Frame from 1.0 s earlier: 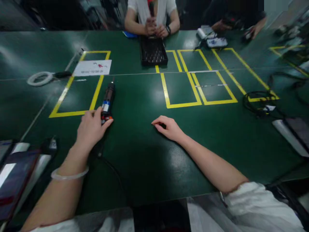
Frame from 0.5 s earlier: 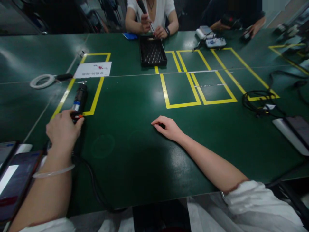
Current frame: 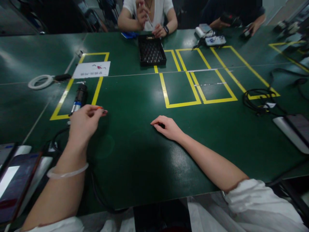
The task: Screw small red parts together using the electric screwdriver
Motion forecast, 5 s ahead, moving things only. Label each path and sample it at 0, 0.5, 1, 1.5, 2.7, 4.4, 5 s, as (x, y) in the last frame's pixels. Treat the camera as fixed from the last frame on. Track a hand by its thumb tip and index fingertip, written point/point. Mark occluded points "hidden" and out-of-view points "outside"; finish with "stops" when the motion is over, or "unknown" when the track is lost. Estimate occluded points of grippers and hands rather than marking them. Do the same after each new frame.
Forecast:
black electric screwdriver: (79, 104) (79, 104) (79, 104) (79, 104) (79, 104) (97, 106) (141, 109)
small red and silver part: (133, 124) (151, 126) (152, 123) stops
left hand: (105, 110)/(103, 110) (151, 123)/(154, 115) (150, 120)/(151, 124) (153, 127)/(151, 123) (154, 129)/(150, 123) (106, 124)/(97, 112) (147, 129)/(142, 113)

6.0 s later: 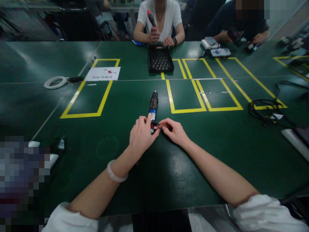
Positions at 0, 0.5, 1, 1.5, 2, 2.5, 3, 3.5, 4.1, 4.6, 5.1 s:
black electric screwdriver: (153, 112) (129, 108) (90, 104) stops
small red and silver part: (155, 128) (126, 125) hidden hidden hidden (157, 130) stops
left hand: (157, 129)/(151, 114) (132, 123)/(125, 111) (96, 116)/(86, 111) (90, 117)/(84, 117) (157, 126)/(160, 120) (155, 124)/(160, 121) (159, 130)/(158, 128) stops
right hand: (163, 128)/(159, 125) (162, 129)/(159, 128) (162, 129)/(159, 129) (161, 129)/(159, 129) (161, 130)/(158, 126) stops

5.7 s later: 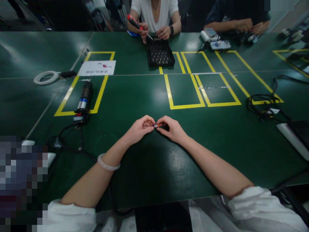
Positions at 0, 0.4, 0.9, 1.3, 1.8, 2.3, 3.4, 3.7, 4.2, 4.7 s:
black electric screwdriver: (84, 101) (84, 101) (103, 103) (117, 104) (133, 106) (154, 110) (153, 107) (147, 107) (97, 103) (81, 102)
small red and silver part: (156, 126) (156, 125) (156, 126) (156, 125) (157, 122) (158, 122) (155, 122) (144, 122) hidden hidden
right hand: (159, 129)/(157, 126) (159, 127)/(159, 124) (159, 128)/(158, 125) (159, 127)/(158, 124) (159, 125)/(159, 122) (161, 125)/(160, 123) (162, 120)/(158, 120) (162, 120)/(159, 122) (160, 122)/(158, 124) (160, 123)/(158, 124)

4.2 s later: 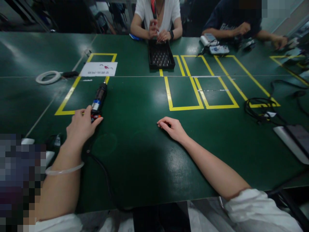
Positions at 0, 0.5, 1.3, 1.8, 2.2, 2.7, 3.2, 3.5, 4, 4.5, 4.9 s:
black electric screwdriver: (98, 103) (83, 101) stops
left hand: (104, 117)/(92, 108) (90, 117)/(80, 110) (155, 125)/(158, 114) (154, 123)/(155, 126) (156, 126)/(156, 127) (156, 127)/(155, 127) (156, 130)/(154, 125) (156, 131)/(154, 126) (156, 131)/(154, 126) (156, 131)/(153, 126) (148, 119)/(148, 116)
right hand: (160, 123)/(157, 124) (160, 124)/(157, 125) (157, 130)/(154, 123) (157, 129)/(156, 126) (157, 130)/(156, 126) (158, 126)/(157, 124) (157, 129)/(156, 125) stops

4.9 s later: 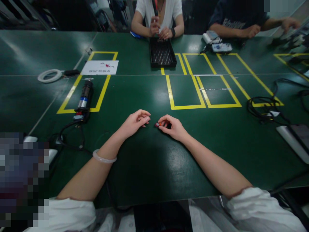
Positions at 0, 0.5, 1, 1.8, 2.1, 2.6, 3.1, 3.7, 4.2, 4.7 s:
black electric screwdriver: (84, 101) (100, 102) (113, 102) (159, 107) (159, 108) (157, 106) (111, 101) (90, 99) stops
small red and silver part: (157, 125) (157, 125) (158, 122) (160, 120) (160, 121) (155, 121) (107, 116) hidden hidden hidden
right hand: (160, 128)/(159, 124) (159, 127)/(158, 124) (161, 125)/(160, 121) (163, 124)/(162, 122) (165, 123)/(162, 120) stops

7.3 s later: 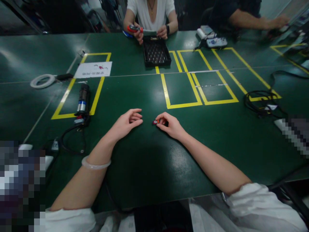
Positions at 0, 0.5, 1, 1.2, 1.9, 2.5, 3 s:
black electric screwdriver: (83, 104) (102, 105) (120, 105) (126, 106) (153, 109) (153, 107) (135, 107)
small red and silver part: (155, 122) (154, 122) (154, 122) (155, 121) (156, 121) (155, 121) (132, 123)

